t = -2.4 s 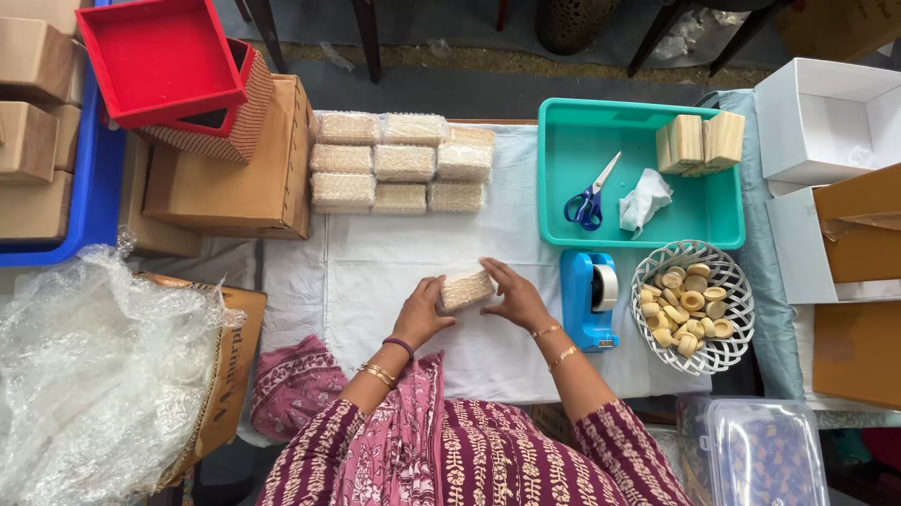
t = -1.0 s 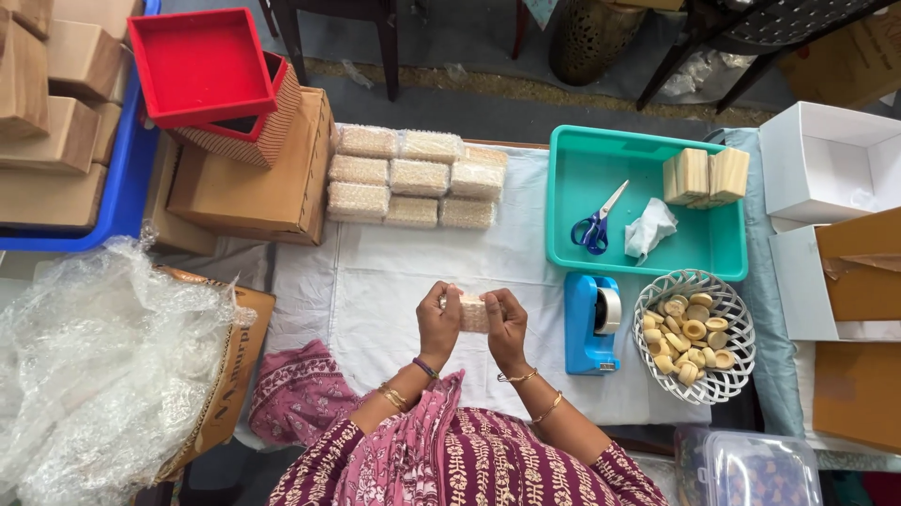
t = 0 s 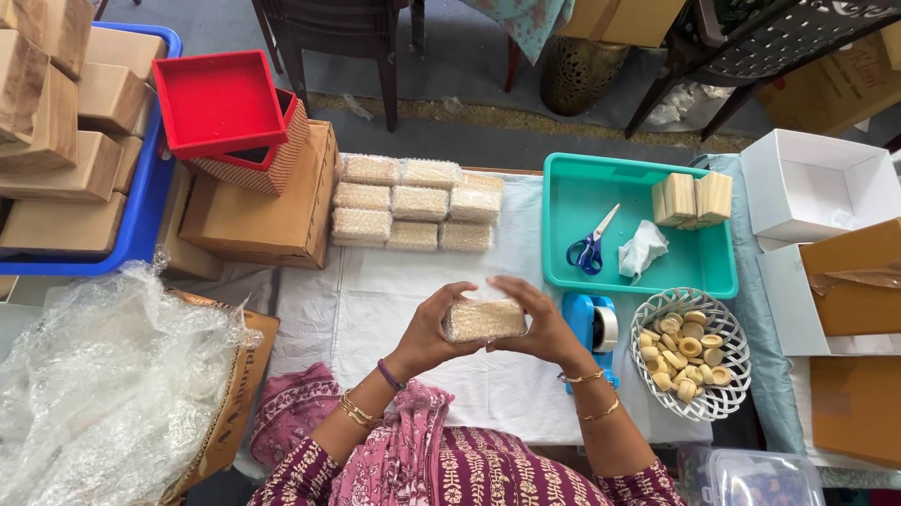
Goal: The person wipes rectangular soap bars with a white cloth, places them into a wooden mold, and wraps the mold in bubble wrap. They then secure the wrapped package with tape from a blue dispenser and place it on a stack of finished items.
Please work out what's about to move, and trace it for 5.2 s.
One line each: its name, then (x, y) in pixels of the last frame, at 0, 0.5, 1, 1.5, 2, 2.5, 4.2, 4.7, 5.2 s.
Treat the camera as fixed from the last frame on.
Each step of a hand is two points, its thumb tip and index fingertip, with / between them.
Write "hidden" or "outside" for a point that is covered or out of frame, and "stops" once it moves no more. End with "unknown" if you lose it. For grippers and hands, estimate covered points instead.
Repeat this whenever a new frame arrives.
bubble-wrapped rectangular package: (484, 319) (483, 313) (465, 278) (511, 168) (498, 179) (495, 174) stops
wooden two-hole mold with swivel lid: (680, 197) (680, 197) (680, 197) (680, 197) (680, 197) (680, 197) (680, 197) (673, 190) (604, 197)
pale rectangular wooden block: (663, 202) (663, 202) (663, 202) (663, 202) (663, 202) (663, 202) (663, 202) (663, 196) (593, 206)
left hand: (486, 343)/(477, 290) (478, 354)/(457, 272) (429, 265)/(439, 266) (427, 262)/(431, 261) (419, 265)/(422, 265) (420, 271)/(424, 270) (446, 384)/(446, 351) unknown
right hand: (487, 348)/(489, 284) (488, 338)/(491, 290) (487, 272)/(485, 259) (537, 168)/(537, 167) (519, 172)/(522, 174) (517, 165)/(523, 168) (637, 207)/(693, 202) (655, 211)/(692, 191) (586, 223)/(615, 207)

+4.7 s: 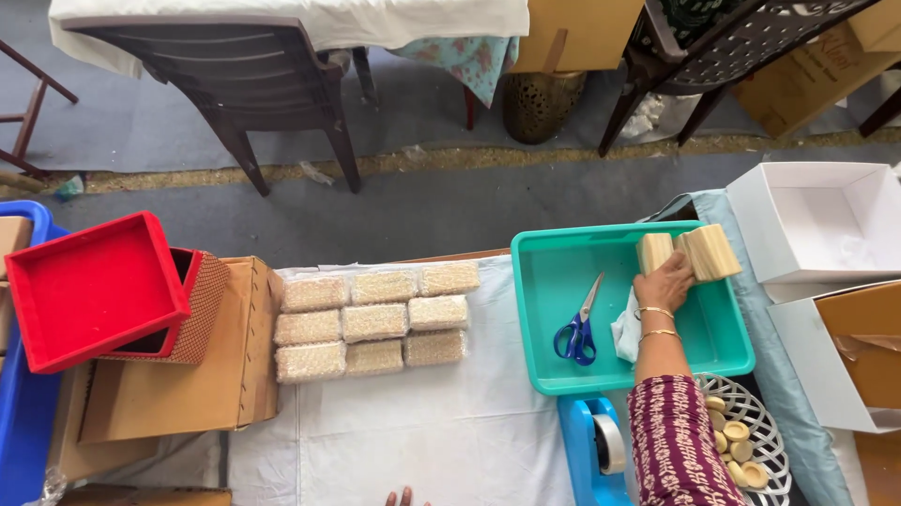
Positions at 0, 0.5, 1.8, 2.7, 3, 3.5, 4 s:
white wiping cloth: (626, 329) (626, 329) outside outside outside (363, 501) (409, 489)
wooden two-hole mold with swivel lid: (657, 254) (577, 291) outside outside outside outside outside
pale rectangular wooden block: (648, 260) (568, 298) (534, 357) stops
right hand: (641, 273)/(679, 250) (563, 313)/(593, 292) outside outside outside outside/(379, 492) (405, 480)/(410, 469)

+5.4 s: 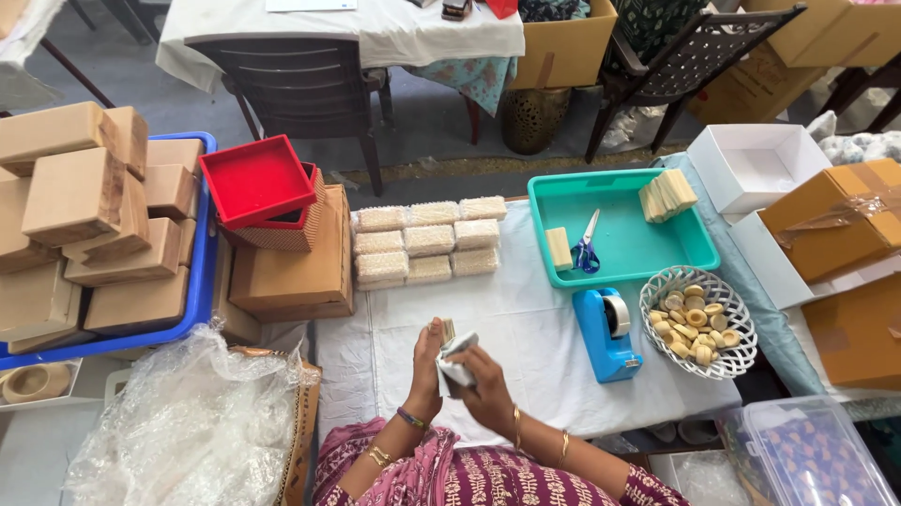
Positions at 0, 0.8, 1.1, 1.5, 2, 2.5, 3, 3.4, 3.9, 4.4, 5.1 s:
white wiping cloth: (456, 363) (468, 371) (474, 364) (484, 343) (466, 357) (471, 321) (474, 329) (474, 323) (496, 385) (451, 328) (474, 315)
wooden two-hole mold with swivel lid: (446, 342) (459, 350) (456, 348) (458, 349) (455, 344) (468, 364) (472, 366) (469, 363) (476, 365) (477, 371) (474, 348)
left hand: (433, 323)/(449, 331) (438, 327)/(461, 326) (433, 325)/(453, 315) (439, 330)/(453, 321) (447, 338)/(458, 323) (450, 341)/(476, 342) (476, 350)/(474, 334) (464, 341)/(465, 321) (471, 356)/(473, 329) (440, 326)/(464, 323) (473, 326)/(479, 321)
right hand: (456, 382)/(448, 362) (471, 370)/(473, 359) (478, 367)/(478, 359) (480, 336)/(477, 334) (462, 360)/(466, 353) (467, 333)/(471, 324) (481, 317)/(469, 318) (469, 325)/(472, 322) (500, 344)/(485, 364) (487, 342)/(477, 323) (490, 343)/(477, 327)

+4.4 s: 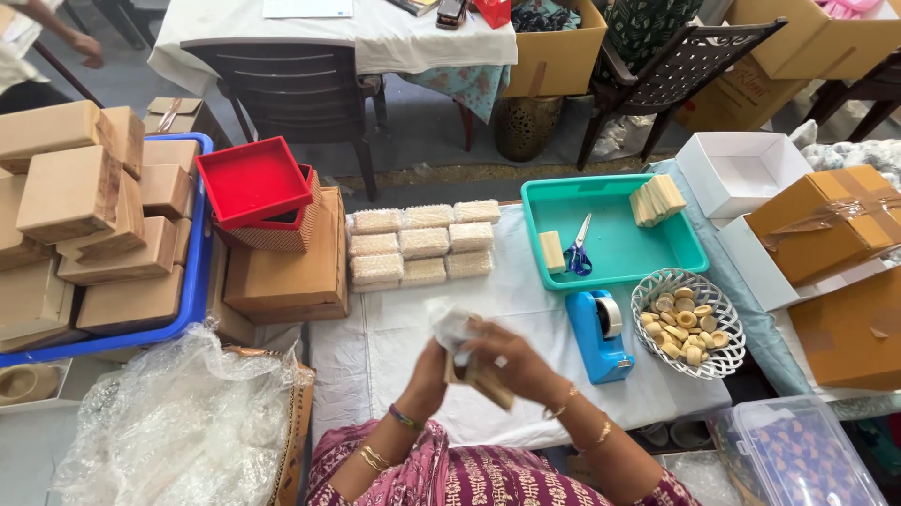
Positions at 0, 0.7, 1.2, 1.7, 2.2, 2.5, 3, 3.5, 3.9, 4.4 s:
white wiping cloth: (452, 330) (472, 317) (497, 353) (505, 338) (502, 330) (490, 318) (508, 352) (508, 289) (511, 317) (490, 349)
wooden two-hole mold with swivel lid: (476, 375) (476, 350) (487, 335) (483, 334) (483, 322) (479, 313) (493, 309) (502, 325) (503, 337) (481, 348)
left hand: (440, 329)/(464, 327) (474, 328)/(479, 324) (486, 321)/(488, 311) (464, 328)/(469, 308) (465, 312)/(483, 306) (460, 307)/(485, 303) (494, 300)/(484, 292) (491, 309)/(508, 316) (493, 325)/(481, 320) (452, 333)/(479, 337)
right hand: (487, 344)/(478, 326) (490, 346)/(477, 329) (500, 369)/(491, 360) (514, 358)/(516, 361) (508, 331)/(511, 325) (496, 341)/(496, 330) (507, 334)/(498, 329) (521, 320)/(511, 308) (527, 294)/(515, 295) (491, 368)/(501, 360)

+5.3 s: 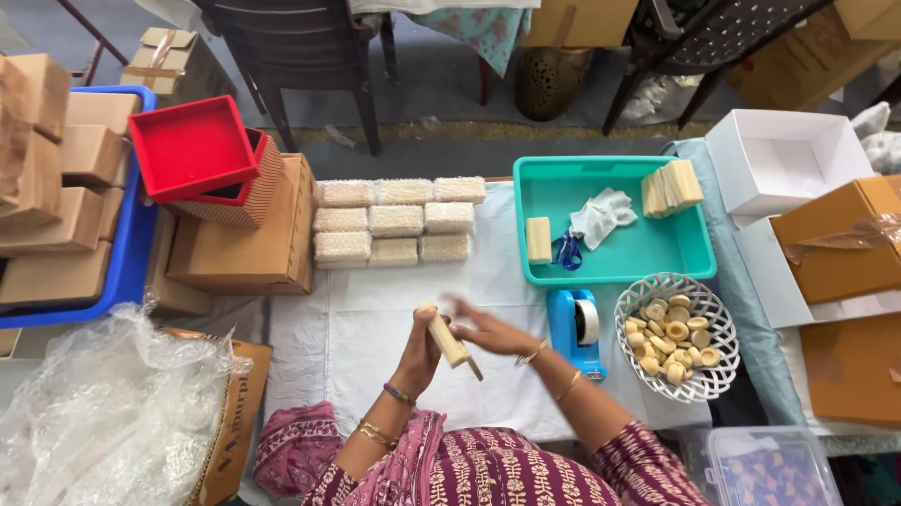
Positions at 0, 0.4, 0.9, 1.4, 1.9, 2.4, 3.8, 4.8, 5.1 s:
wooden two-hole mold with swivel lid: (448, 340) (467, 336) (436, 339) (438, 340) (437, 346) (443, 340) (436, 344) (436, 345) (438, 354)
small round wooden cup: hidden hidden hidden (664, 332) (484, 381) hidden (428, 329) (426, 332) (431, 342)
small round wooden cup: hidden hidden hidden (670, 329) hidden hidden (451, 322) (449, 328) (454, 338)
left hand: (427, 311)/(437, 308) (440, 333)/(452, 333) (422, 342)/(415, 332) (428, 349)/(419, 340) (435, 363)/(421, 346) (476, 404)/(475, 371) (441, 346)/(426, 320) (433, 330)/(425, 316) (434, 358)/(414, 333)
right hand: (451, 333)/(444, 295) (474, 330)/(486, 320) (652, 348)/(663, 338) (660, 324)/(668, 328) (462, 329)/(459, 320) (494, 405)/(486, 373) (454, 335)/(450, 313) (453, 342)/(451, 312) (450, 349)/(458, 319)

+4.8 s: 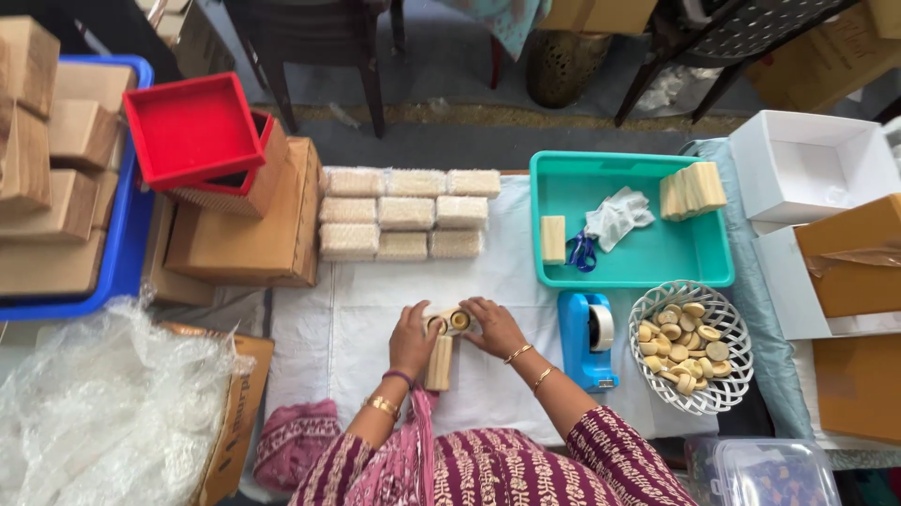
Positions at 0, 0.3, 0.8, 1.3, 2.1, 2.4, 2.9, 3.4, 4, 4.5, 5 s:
wooden two-hole mold with swivel lid: (445, 337) (446, 345) (446, 337) (441, 335) (458, 343) (453, 341) (410, 348) (419, 348) (419, 348) (419, 348) (439, 334)
small sheet of bubble wrap: hidden hidden hidden hidden hidden hidden (132, 383) (153, 365) (330, 217) (289, 308) (266, 308)
left hand: (443, 322)/(434, 307) (441, 348)/(420, 321) (425, 374)/(437, 330) (393, 312)/(420, 294) (444, 359)/(444, 335) (446, 357)/(441, 304) (161, 398)/(115, 390) (208, 399)/(201, 381) (183, 386)/(129, 361) (306, 378)/(281, 314) (306, 320)/(292, 295)
right hand: (463, 334)/(461, 304) (459, 341)/(468, 311) (464, 353)/(470, 331) (465, 354)/(472, 334) (464, 358)/(459, 326) (463, 362)/(462, 321) (395, 355)/(393, 334) (211, 362)/(204, 329) (399, 218)/(386, 208) (364, 329)/(357, 321) (443, 358)/(447, 315)

